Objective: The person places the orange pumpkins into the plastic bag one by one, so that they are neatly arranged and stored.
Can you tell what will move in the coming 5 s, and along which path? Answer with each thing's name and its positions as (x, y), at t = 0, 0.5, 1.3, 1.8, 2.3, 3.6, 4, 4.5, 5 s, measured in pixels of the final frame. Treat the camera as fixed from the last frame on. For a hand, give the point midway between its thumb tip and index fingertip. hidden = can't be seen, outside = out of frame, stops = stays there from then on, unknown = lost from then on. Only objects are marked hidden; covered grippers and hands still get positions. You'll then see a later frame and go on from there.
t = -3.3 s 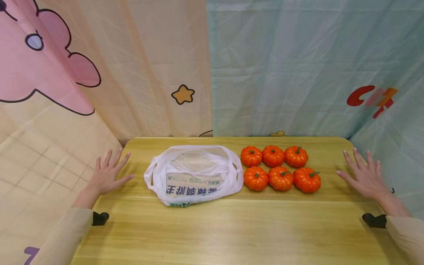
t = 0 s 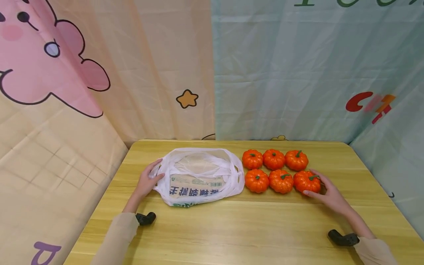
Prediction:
small orange pumpkin: (307, 183) (307, 183) (313, 178) (311, 171) (296, 166) (233, 170) (215, 171) (199, 167) (188, 166)
right hand: (309, 180) (307, 182) (313, 176) (310, 170) (293, 164) (231, 169) (213, 170) (195, 167) (184, 165)

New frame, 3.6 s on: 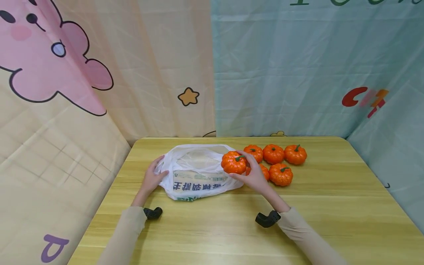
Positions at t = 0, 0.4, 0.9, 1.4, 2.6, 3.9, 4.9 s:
small orange pumpkin: (234, 163) (217, 165) (201, 162) (190, 162) (182, 161) stops
right hand: (232, 163) (215, 164) (198, 162) (187, 160) (179, 160) (182, 159) (213, 153)

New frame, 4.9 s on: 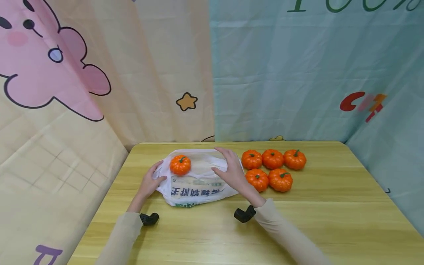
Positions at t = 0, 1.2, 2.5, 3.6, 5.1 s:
right hand: (211, 158) (279, 162) (300, 156) (296, 156) (300, 155)

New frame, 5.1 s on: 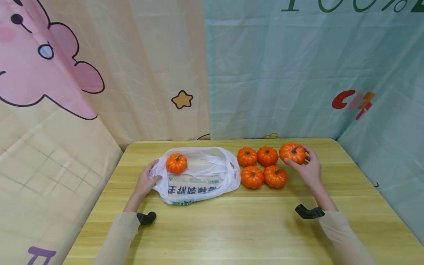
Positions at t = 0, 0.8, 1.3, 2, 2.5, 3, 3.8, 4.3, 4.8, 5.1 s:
small orange pumpkin: (292, 154) (261, 160) (235, 162) (207, 162) (201, 161) (200, 161) stops
right hand: (294, 152) (260, 157) (234, 162) (205, 161) (198, 159) (196, 159) (196, 159) (197, 160) (206, 159) (213, 159)

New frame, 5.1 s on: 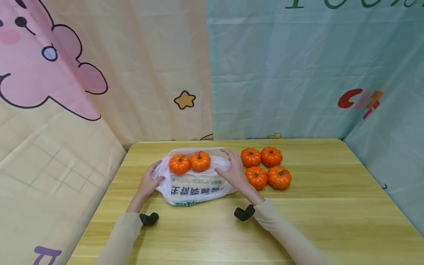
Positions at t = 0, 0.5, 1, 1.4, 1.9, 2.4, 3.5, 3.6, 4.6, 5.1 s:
small orange pumpkin: (279, 177) (279, 177) (279, 177) (279, 177) (279, 177) (279, 177) (285, 173) (285, 171) (246, 160) (223, 162)
right hand: (216, 159) (234, 159) (260, 160) (279, 165) (283, 172) (280, 174) (285, 171) (285, 169) (245, 160) (221, 162)

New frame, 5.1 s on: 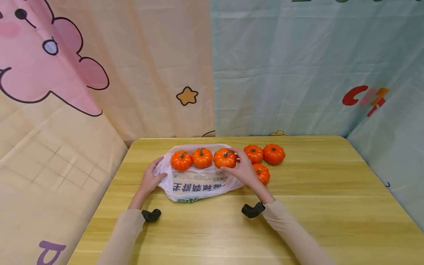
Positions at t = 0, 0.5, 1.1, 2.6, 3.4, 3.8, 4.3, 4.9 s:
right hand: (223, 159) (218, 159) (219, 159) (222, 157) (221, 156) (222, 157) (233, 154) (271, 154)

